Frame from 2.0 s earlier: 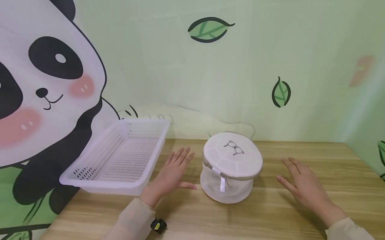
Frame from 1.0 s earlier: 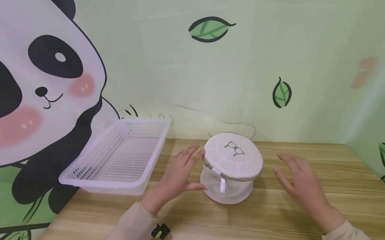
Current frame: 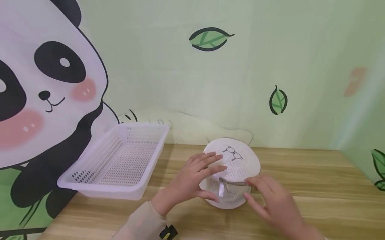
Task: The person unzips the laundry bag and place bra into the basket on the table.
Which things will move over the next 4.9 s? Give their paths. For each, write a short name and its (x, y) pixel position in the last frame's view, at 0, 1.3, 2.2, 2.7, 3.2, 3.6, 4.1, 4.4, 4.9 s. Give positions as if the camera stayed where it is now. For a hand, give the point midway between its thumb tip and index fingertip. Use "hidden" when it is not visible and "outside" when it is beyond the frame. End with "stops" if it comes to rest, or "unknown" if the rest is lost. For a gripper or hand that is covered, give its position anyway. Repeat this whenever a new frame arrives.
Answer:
left hand: (217, 179) (219, 174) (224, 177) stops
right hand: (240, 182) (231, 186) (232, 185) (232, 187) (234, 189) (237, 188) (239, 187) stops

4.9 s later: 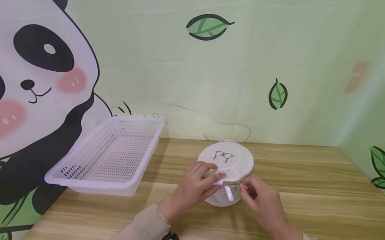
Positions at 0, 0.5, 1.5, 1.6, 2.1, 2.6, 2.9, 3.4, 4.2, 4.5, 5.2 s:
left hand: (219, 175) (218, 175) (217, 174) (217, 173) (215, 171) (214, 169) (213, 168) (209, 166) (207, 164) (206, 163) (204, 161)
right hand: (237, 183) (236, 183) (243, 177) stops

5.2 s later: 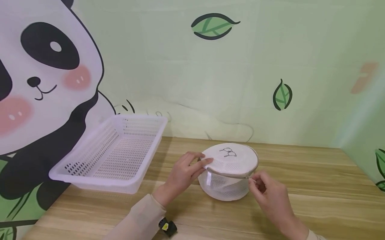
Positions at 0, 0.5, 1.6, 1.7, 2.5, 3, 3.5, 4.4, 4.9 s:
left hand: (206, 161) (203, 157) (210, 158) (212, 160) (223, 174) (224, 176) (223, 177) (221, 176) (220, 175)
right hand: (245, 177) (239, 180) (235, 180) (235, 180) (234, 182) (232, 184) (229, 186) stops

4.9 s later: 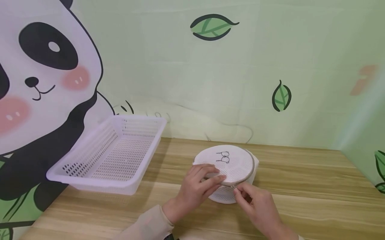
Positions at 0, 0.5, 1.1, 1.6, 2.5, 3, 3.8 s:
left hand: (219, 175) (217, 174) (216, 174) (214, 173) (208, 167) (206, 166) (206, 165)
right hand: (230, 187) (231, 186) (233, 186) (234, 185) (237, 182) stops

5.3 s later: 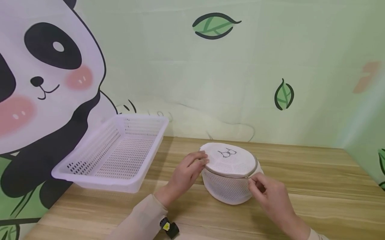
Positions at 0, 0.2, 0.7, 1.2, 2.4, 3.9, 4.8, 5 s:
left hand: (204, 160) (204, 160) (203, 158) (202, 158) (227, 170) (227, 174) (225, 173) (224, 172)
right hand: (244, 179) (245, 179) (245, 177) (243, 177) (241, 175) (236, 180) stops

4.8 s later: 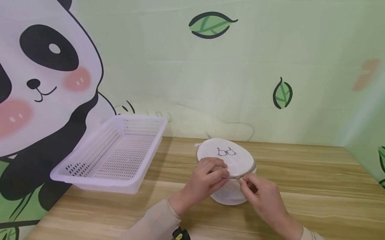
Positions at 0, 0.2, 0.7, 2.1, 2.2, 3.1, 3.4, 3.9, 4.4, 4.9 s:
left hand: (223, 173) (223, 172) (220, 170) (214, 164) (213, 164) (209, 160) (207, 159) (206, 157) stops
right hand: (235, 179) (236, 178) (237, 178) (242, 173) (242, 173) (245, 172) (246, 171) (246, 171) (245, 172) (242, 174)

